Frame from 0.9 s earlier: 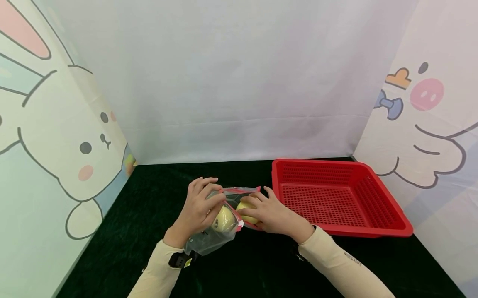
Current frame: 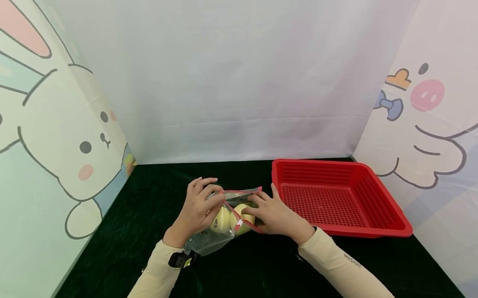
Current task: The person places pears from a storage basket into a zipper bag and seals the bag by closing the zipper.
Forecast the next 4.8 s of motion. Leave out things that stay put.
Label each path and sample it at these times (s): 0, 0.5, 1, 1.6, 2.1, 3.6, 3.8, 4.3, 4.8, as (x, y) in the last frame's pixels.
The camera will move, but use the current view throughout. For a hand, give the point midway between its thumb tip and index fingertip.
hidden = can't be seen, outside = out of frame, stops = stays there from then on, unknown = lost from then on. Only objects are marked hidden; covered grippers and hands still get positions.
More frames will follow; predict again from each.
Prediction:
clear zipper bag with red seal: (221, 220) (221, 220) (223, 220) (224, 219) (224, 220) (227, 212) (231, 210) (242, 204) (248, 199)
pale yellow pear: (243, 217) (244, 217) (244, 218) (244, 218) (244, 218) (246, 197) (248, 194) (256, 186) (261, 180)
pale yellow pear: (222, 219) (222, 219) (222, 219) (222, 219) (222, 219) (234, 215) (238, 214) (250, 209) (256, 204)
pale yellow pear: hidden hidden hidden hidden hidden (212, 221) (216, 220) (231, 219) (237, 216)
left hand: (224, 202) (224, 201) (224, 201) (224, 201) (222, 201) (217, 185) (216, 183) (220, 179) (225, 173)
right hand: (249, 224) (248, 223) (257, 218) (266, 228) (266, 235) (266, 188) (267, 183) (270, 173) (270, 164)

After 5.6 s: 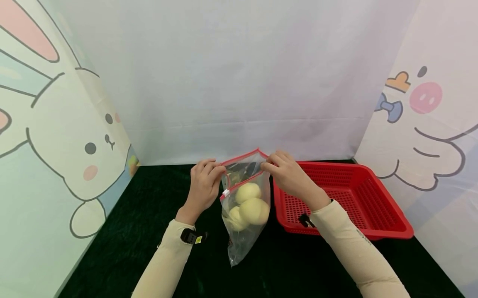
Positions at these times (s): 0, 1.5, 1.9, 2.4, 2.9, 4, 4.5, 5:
clear zipper bag with red seal: (245, 204) (246, 204) (246, 204) (246, 203) (245, 203) (246, 210) (240, 212) (233, 210)
pale yellow pear: (249, 194) (254, 197) (254, 197) (254, 197) (254, 197) hidden hidden (256, 209)
pale yellow pear: (255, 211) (256, 214) (256, 214) (256, 214) (256, 214) (255, 220) (250, 218) (245, 215)
pale yellow pear: (236, 219) (236, 218) (236, 218) (236, 218) (236, 218) (233, 217) (230, 213) (228, 214)
left hand: (223, 173) (221, 195) (223, 200) (223, 201) (224, 200) (223, 200) (215, 196) (204, 192)
right hand: (266, 170) (267, 172) (267, 172) (262, 175) (237, 190) (226, 196) (229, 191) (235, 187)

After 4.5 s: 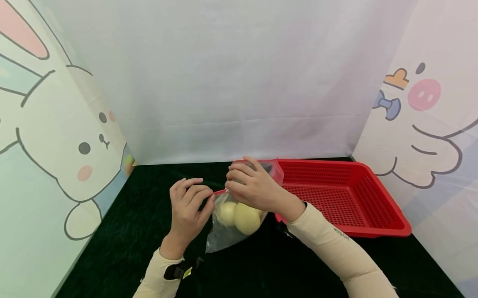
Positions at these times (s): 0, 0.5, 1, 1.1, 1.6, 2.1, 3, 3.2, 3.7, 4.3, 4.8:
clear zipper bag with red seal: (238, 212) (230, 211) (227, 206) (227, 206) (224, 204) (223, 202) (222, 200) (222, 200) (222, 199) (222, 199) (223, 208)
pale yellow pear: hidden (254, 209) (252, 208) (253, 208) (253, 210) (252, 211) (248, 213) (248, 213) (248, 213) (248, 213) (249, 233)
pale yellow pear: (247, 219) (243, 215) (238, 212) (238, 212) (237, 212) (236, 211) (230, 212) (229, 212) (229, 212) (229, 210) (228, 222)
pale yellow pear: (227, 214) (225, 214) (221, 214) (221, 214) (220, 214) (219, 214) (211, 216) (210, 216) (210, 216) (209, 216) (210, 236)
left hand: (212, 197) (201, 192) (190, 187) (188, 186) (180, 184) (173, 183) (161, 183) (161, 183) (161, 182) (163, 178) (164, 174)
right hand: (227, 191) (232, 186) (237, 183) (239, 183) (245, 181) (253, 178) (269, 172) (269, 173) (268, 174) (268, 169) (267, 168)

